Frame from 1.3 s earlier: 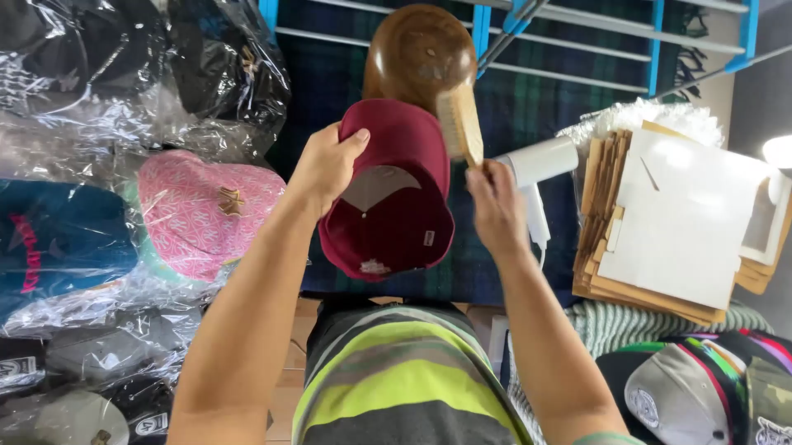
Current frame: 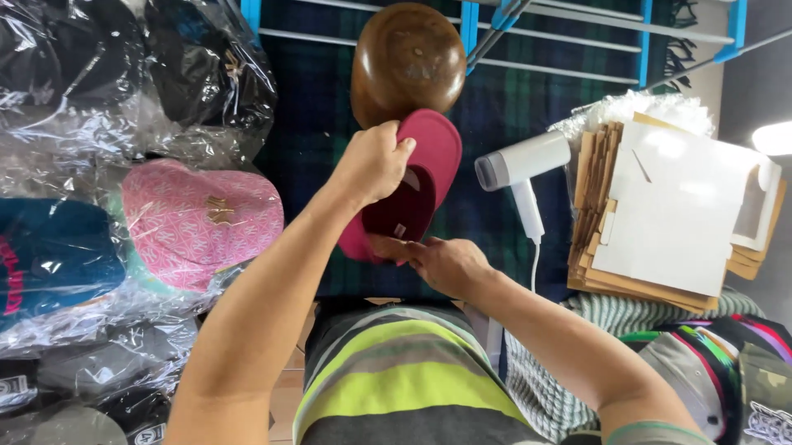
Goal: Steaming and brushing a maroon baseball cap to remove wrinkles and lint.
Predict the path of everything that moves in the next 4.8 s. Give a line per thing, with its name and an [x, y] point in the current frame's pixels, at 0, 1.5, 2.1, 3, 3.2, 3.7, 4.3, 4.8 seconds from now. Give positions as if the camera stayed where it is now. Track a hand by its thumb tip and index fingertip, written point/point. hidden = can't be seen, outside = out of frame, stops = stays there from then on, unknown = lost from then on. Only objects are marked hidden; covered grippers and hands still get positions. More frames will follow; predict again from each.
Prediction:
maroon baseball cap: [405, 188] [416, 187] [426, 184] [395, 168] [406, 172] [390, 180] [398, 168] [390, 163]
wooden brush: [394, 250] [413, 228] [412, 240] [450, 197] [388, 230] [448, 195] [388, 230] [426, 195]
left hand: [411, 141]/[405, 134] [422, 136]/[414, 127] [419, 133]/[415, 128] [344, 181]/[355, 183] [354, 185]/[362, 196] [337, 187]/[344, 197] [344, 174]/[346, 184] [339, 176]/[345, 182]
right hand: [414, 265]/[411, 255] [447, 238]/[446, 233] [442, 268]/[428, 250] [463, 244]/[465, 223] [404, 255]/[398, 245] [448, 228]/[451, 210] [411, 262]/[406, 242] [433, 228]/[436, 213]

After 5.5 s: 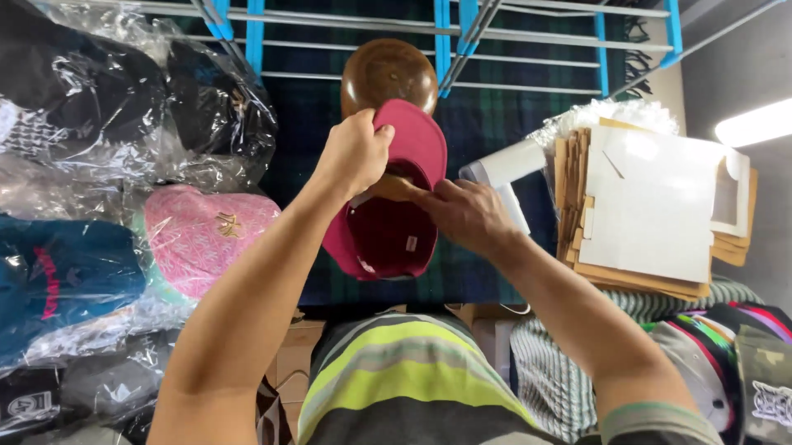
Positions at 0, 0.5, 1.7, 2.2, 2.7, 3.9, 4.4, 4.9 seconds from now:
maroon baseball cap: [392, 198] [354, 171] [401, 183] [386, 184] [392, 199] [385, 194] [375, 206] [345, 201]
wooden brush: [401, 190] [492, 168] [395, 192] [379, 205] [417, 182] [380, 212] [419, 193] [439, 180]
left hand: [392, 130]/[384, 129] [298, 171]/[297, 169] [370, 225]/[373, 219] [354, 229]/[355, 224] [352, 231]/[349, 229] [352, 222]/[353, 220] [343, 210]/[344, 208] [335, 178]/[336, 165]
right hand: [433, 204]/[408, 192] [467, 205]/[479, 220] [410, 216]/[409, 204] [405, 216]/[404, 209] [431, 213]/[438, 203] [398, 230]/[404, 232] [437, 220]/[437, 208] [460, 223]/[474, 216]

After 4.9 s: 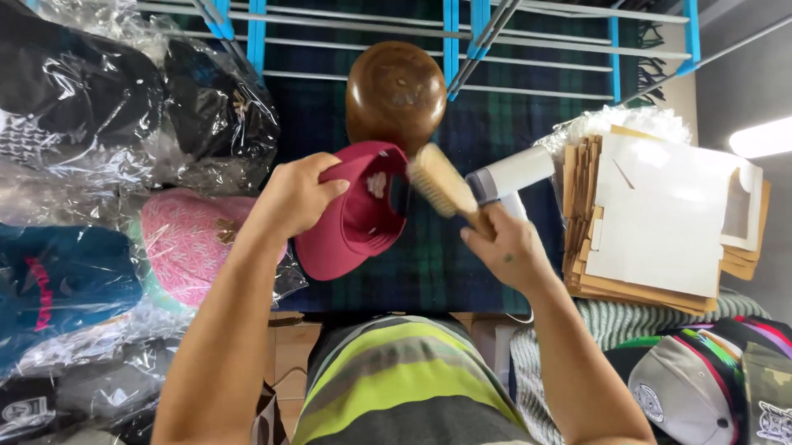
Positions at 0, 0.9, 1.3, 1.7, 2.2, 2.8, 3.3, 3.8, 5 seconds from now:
maroon baseball cap: [353, 210] [384, 179] [393, 174] [399, 162] [393, 197] [377, 167] [410, 228] [401, 222] [391, 217]
wooden brush: [450, 189] [459, 92] [385, 205] [383, 244] [395, 192] [401, 253] [408, 172] [383, 201] [466, 151]
left hand: [342, 186]/[344, 172] [346, 172]/[349, 163] [352, 189]/[358, 188] [361, 165]/[367, 165] [398, 142]/[392, 140] [330, 149]/[336, 144] [370, 240]/[369, 202] [361, 239]/[352, 202] [349, 236]/[336, 203]
right hand: [470, 235]/[485, 228] [439, 148]/[446, 145] [386, 229]/[392, 216] [383, 255]/[383, 238] [429, 198]/[404, 194] [435, 280]/[427, 251] [426, 203]/[430, 186] [409, 233]/[405, 219] [462, 190]/[476, 179]

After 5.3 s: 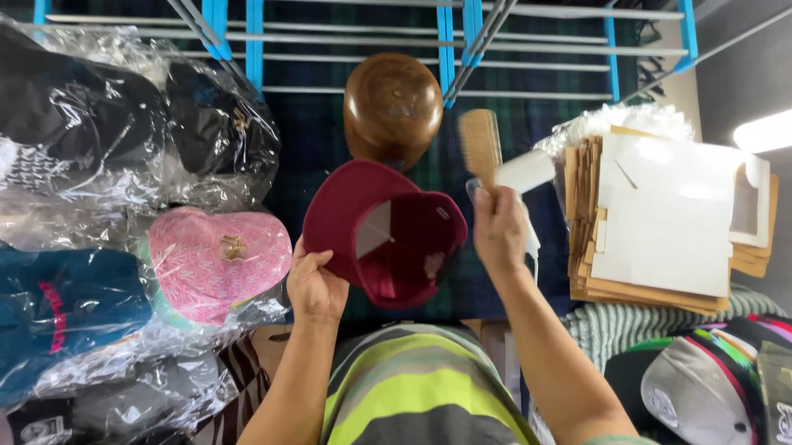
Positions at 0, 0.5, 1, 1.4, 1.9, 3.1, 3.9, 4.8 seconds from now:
maroon baseball cap: [381, 232] [364, 228] [384, 197] [387, 200] [398, 194] [392, 179] [403, 183] [372, 193]
wooden brush: [483, 152] [439, 204] [397, 242] [404, 202] [406, 233] [391, 217] [384, 225] [453, 209]
left hand: [333, 254]/[315, 223] [311, 202]/[293, 176] [372, 139]/[379, 119] [377, 134]/[390, 113] [388, 132]/[400, 109] [319, 189]/[318, 178] [343, 193]/[344, 182] [301, 199]/[299, 189]
right hand: [480, 192]/[492, 197] [451, 230]/[465, 227] [421, 247]/[430, 250] [448, 222]/[426, 205] [442, 245]/[431, 237] [413, 260]/[412, 239] [402, 255]/[393, 242] [471, 251]/[475, 246]

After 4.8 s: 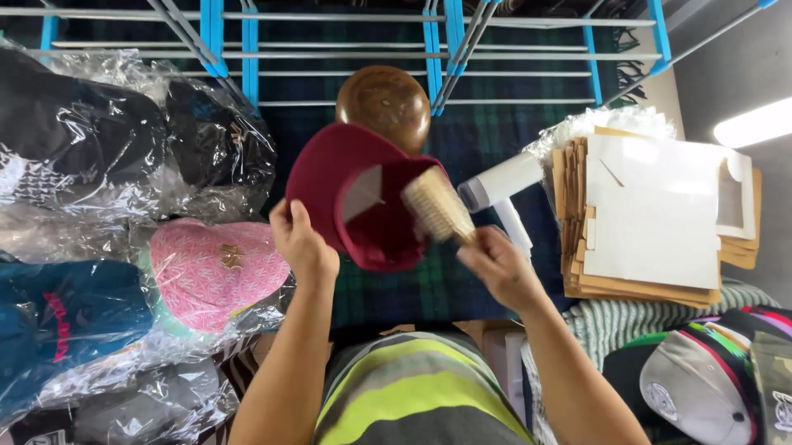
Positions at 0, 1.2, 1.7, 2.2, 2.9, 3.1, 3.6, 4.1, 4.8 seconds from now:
maroon baseball cap: [365, 198] [386, 226] [371, 217] [405, 232] [391, 216] [367, 222] [345, 230] [377, 233] [384, 131]
wooden brush: [443, 210] [404, 231] [458, 209] [469, 218] [368, 263] [456, 254] [471, 233] [456, 225] [438, 196]
left hand: [296, 205]/[294, 196] [342, 244]/[340, 238] [371, 278]/[372, 255] [315, 278]/[327, 260] [319, 234]/[348, 235] [308, 229]/[327, 230] [307, 255]/[310, 243] [342, 258]/[344, 248] [332, 102]/[334, 101]
right hand: [462, 250]/[466, 245] [426, 248]/[433, 240] [456, 251]/[445, 251] [434, 253]/[459, 257] [399, 288]/[407, 295] [477, 277]/[489, 291] [479, 262]/[485, 263] [450, 235]/[449, 237] [431, 90]/[433, 109]

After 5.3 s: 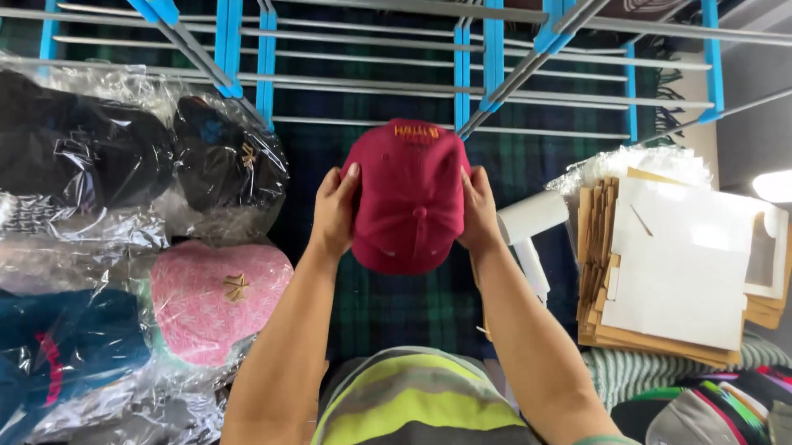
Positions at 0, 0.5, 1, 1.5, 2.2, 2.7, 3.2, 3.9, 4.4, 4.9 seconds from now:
maroon baseball cap: [408, 198] [408, 254] [406, 246] [408, 255] [405, 251] [402, 259] [406, 260] stops
wooden brush: [481, 303] [481, 303] [481, 303] [481, 303] [481, 303] [481, 303] [481, 303] [495, 281] [450, 209] [494, 260]
left hand: [356, 165]/[352, 186] [342, 224]/[346, 234] [339, 202]/[360, 200] [343, 199]/[350, 185] [367, 279]/[366, 273] [387, 187]/[400, 178] [386, 181]/[390, 187] [388, 277]/[354, 238] [413, 288]/[358, 244] [407, 287]/[367, 245]
right hand: [461, 166]/[458, 183] [466, 218]/[463, 233] [448, 197]/[433, 203] [471, 212]/[460, 193] [441, 287]/[452, 265] [432, 198]/[418, 183] [433, 183]/[413, 186] [489, 299]/[494, 290] [463, 202]/[461, 178] [479, 266]/[476, 249]

